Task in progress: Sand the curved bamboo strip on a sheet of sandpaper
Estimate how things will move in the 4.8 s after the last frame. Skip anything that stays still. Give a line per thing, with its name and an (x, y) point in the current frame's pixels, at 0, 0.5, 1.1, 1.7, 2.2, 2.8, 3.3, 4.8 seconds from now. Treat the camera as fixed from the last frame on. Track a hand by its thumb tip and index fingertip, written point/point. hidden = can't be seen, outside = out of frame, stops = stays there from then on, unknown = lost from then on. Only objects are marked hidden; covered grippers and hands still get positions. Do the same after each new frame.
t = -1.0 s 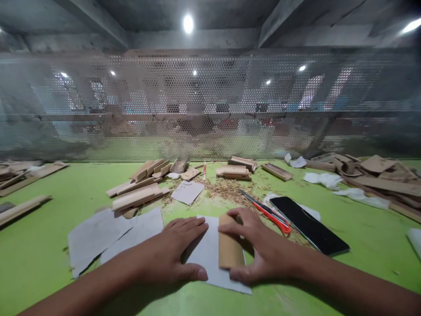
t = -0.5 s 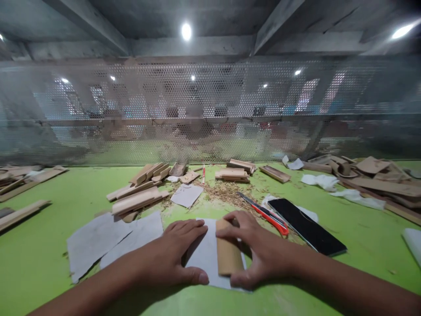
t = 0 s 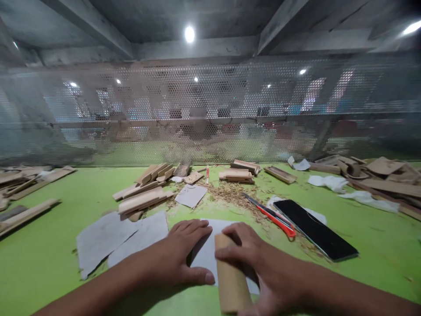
curved bamboo strip: (232, 274) (234, 249) (238, 248) (241, 227) (249, 209) (260, 195) (262, 192) (262, 191)
pale gray sandpaper sheet: (220, 255) (218, 253) (220, 252) (221, 255) (223, 255) (222, 255) (222, 251) (197, 199)
left hand: (218, 288)/(213, 230) (218, 288)/(213, 228) (217, 286)/(213, 228) (217, 287)/(215, 229) (216, 287)/(213, 229) (215, 296)/(212, 223) (211, 269)/(210, 213) (193, 217)/(186, 232)
right hand: outside/(218, 249) (244, 297)/(221, 239) (247, 294)/(226, 240) (242, 250)/(234, 218) (264, 190)/(232, 205) (275, 181)/(242, 190) (277, 179)/(245, 186) (276, 179)/(245, 186)

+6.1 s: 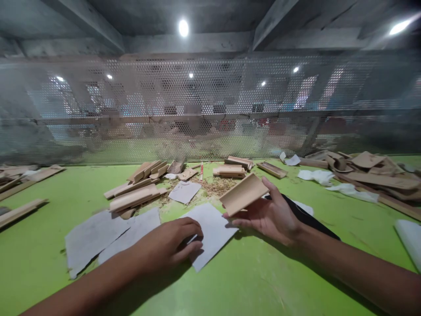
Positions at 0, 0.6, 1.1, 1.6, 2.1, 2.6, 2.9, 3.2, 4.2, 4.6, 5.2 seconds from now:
curved bamboo strip: (244, 195) (243, 205) (236, 231) (229, 237) (227, 240) (234, 220) (237, 243) (237, 244) (233, 233) (233, 266) (235, 260)
pale gray sandpaper sheet: (206, 233) (211, 240) (214, 244) (210, 240) (211, 240) (216, 244) stops
left hand: (204, 246)/(209, 243) (201, 262)/(208, 229) (201, 262)/(211, 229) (206, 256)/(206, 207) (216, 244)/(220, 250) (207, 239)/(210, 243) (205, 256)/(212, 229) (205, 257)/(212, 231) (201, 265)/(205, 222) stops
right hand: (255, 182)/(228, 196) (255, 184)/(226, 207) (247, 271)/(222, 219) (239, 289)/(228, 215) (236, 291)/(218, 219) (231, 202)/(235, 216) (229, 233)/(223, 207) (255, 289)/(218, 224) (232, 278)/(212, 229) (232, 287)/(211, 228) (233, 291)/(212, 229)

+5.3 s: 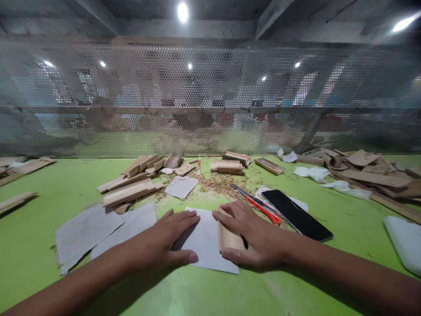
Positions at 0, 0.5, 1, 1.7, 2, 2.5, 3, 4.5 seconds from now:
curved bamboo strip: (230, 232) (233, 212) (238, 206) (233, 226) (225, 236) (224, 260) (225, 249) (213, 259)
right hand: (227, 275)/(213, 222) (224, 234)/(221, 182) (251, 183)/(217, 197) (238, 259)/(213, 209) (224, 277)/(208, 218) (227, 295)/(207, 225) (224, 291)/(210, 225) outside/(214, 206)

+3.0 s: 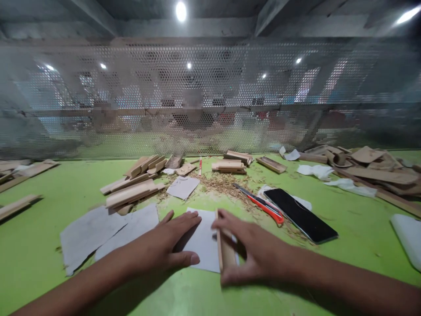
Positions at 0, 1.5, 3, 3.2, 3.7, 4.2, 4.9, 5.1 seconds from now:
curved bamboo strip: (226, 248) (213, 259) (216, 257) (215, 256) (215, 255) (224, 255) (225, 237) (222, 256)
right hand: (226, 290)/(211, 224) (229, 315)/(214, 205) (234, 225)/(216, 213) (234, 239)/(216, 236) (233, 229)/(217, 222) (230, 300)/(208, 208) (229, 281)/(213, 215) (232, 286)/(209, 217)

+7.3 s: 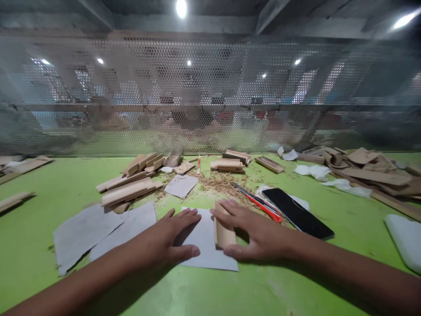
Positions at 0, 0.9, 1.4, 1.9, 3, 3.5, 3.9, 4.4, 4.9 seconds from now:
curved bamboo strip: (224, 226) (225, 259) (224, 245) (227, 238) (232, 216) (234, 253) (232, 234) (236, 237) (232, 239)
right hand: (229, 272)/(211, 217) (242, 294)/(206, 238) (232, 283)/(211, 228) (235, 277)/(230, 245) (229, 233)/(232, 212) (238, 275)/(234, 246) (236, 250)/(232, 232) (237, 247)/(231, 230) (237, 255)/(229, 237)

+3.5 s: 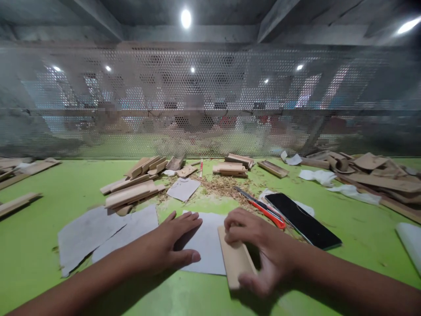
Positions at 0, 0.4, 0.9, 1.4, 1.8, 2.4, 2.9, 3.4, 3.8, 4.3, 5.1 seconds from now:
curved bamboo strip: (236, 257) (235, 238) (238, 240) (234, 243) (233, 235) (234, 243) (233, 243) (233, 251) (234, 252) (233, 245) (234, 254)
right hand: (240, 280)/(236, 250) (238, 254)/(234, 236) (239, 251)/(233, 233) (239, 259)/(231, 241) (234, 253)/(230, 236) (238, 272)/(239, 252) (231, 272)/(237, 250) (230, 275)/(237, 252) (231, 278)/(238, 251) (228, 275)/(235, 252) (234, 303)/(231, 254)

